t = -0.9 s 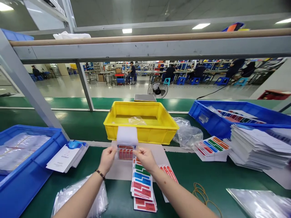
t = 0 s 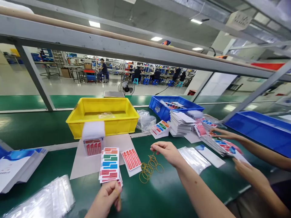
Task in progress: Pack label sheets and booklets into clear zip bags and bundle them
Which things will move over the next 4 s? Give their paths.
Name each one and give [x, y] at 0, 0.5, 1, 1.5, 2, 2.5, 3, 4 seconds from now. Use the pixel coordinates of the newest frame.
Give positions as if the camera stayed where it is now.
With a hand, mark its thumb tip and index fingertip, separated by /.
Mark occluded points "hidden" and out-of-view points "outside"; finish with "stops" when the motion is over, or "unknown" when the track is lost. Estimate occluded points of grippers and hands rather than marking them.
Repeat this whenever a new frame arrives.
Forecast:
broken yellow rubber band: [154, 154] [160, 151] [163, 155] stops
yellow rubber band: [120, 197] [123, 207] [121, 199] [123, 191] [120, 192] [114, 190] [109, 180] [96, 139]
left hand: [122, 184]/[117, 197] [128, 196]/[126, 203] [127, 192]/[126, 199] [127, 193]/[127, 190] [119, 189]/[118, 197] [102, 182]/[101, 197] [96, 180]/[85, 191] [84, 127]/[85, 136]
right hand: [152, 145]/[150, 149] [164, 148]/[162, 146] [157, 162]/[157, 164] [126, 195]/[123, 193] [120, 197]/[119, 191] [127, 180]/[124, 182] [120, 180]/[129, 184] [105, 124]/[106, 133]

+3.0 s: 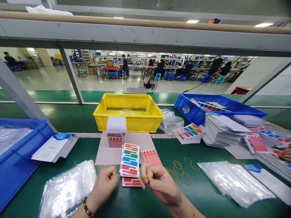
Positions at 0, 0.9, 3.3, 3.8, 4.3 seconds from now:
stack of bagged label sheets and booklets: [116, 132] [118, 131] [108, 214] outside outside
yellow rubber band: [133, 176] [117, 132] hidden outside outside
left hand: [119, 172]/[109, 179] [107, 120]/[108, 129] outside/[115, 211] [106, 201]/[112, 207] outside/[93, 215]
right hand: [147, 181]/[155, 187] [127, 119]/[127, 128] outside/[124, 181] outside/[149, 206] outside/[124, 187]

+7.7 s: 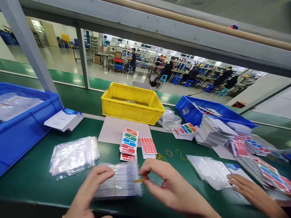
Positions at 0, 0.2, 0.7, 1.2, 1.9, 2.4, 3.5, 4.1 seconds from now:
yellow rubber band: [115, 180] [115, 181] [115, 181] [115, 181] [117, 185] [117, 180] [119, 183] [120, 185]
yellow rubber band: [140, 180] [118, 192] outside [113, 201] [117, 164] hidden hidden hidden
left hand: [111, 210]/[111, 174] [116, 201]/[120, 207] outside [89, 187]/[93, 175] [104, 160]/[107, 173] unknown
right hand: [147, 178]/[142, 178] [121, 192]/[121, 187] outside [136, 198]/[139, 201] [135, 162]/[126, 166] [131, 163]/[129, 166] [124, 203]/[122, 154] [122, 159]/[120, 169]

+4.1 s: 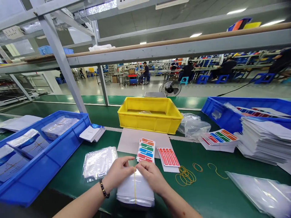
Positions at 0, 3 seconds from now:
stack of bagged label sheets and booklets: [135, 188] [6, 166]
left hand: [135, 167]/[136, 159] [15, 171]/[7, 154]
right hand: [136, 165]/[136, 174] [27, 157]/[30, 153]

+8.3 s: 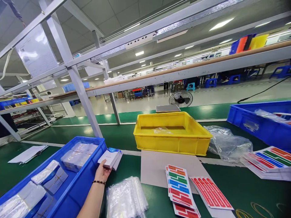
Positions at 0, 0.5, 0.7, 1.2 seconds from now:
handful of white and blue booklets: hidden [113, 159] [136, 177] outside

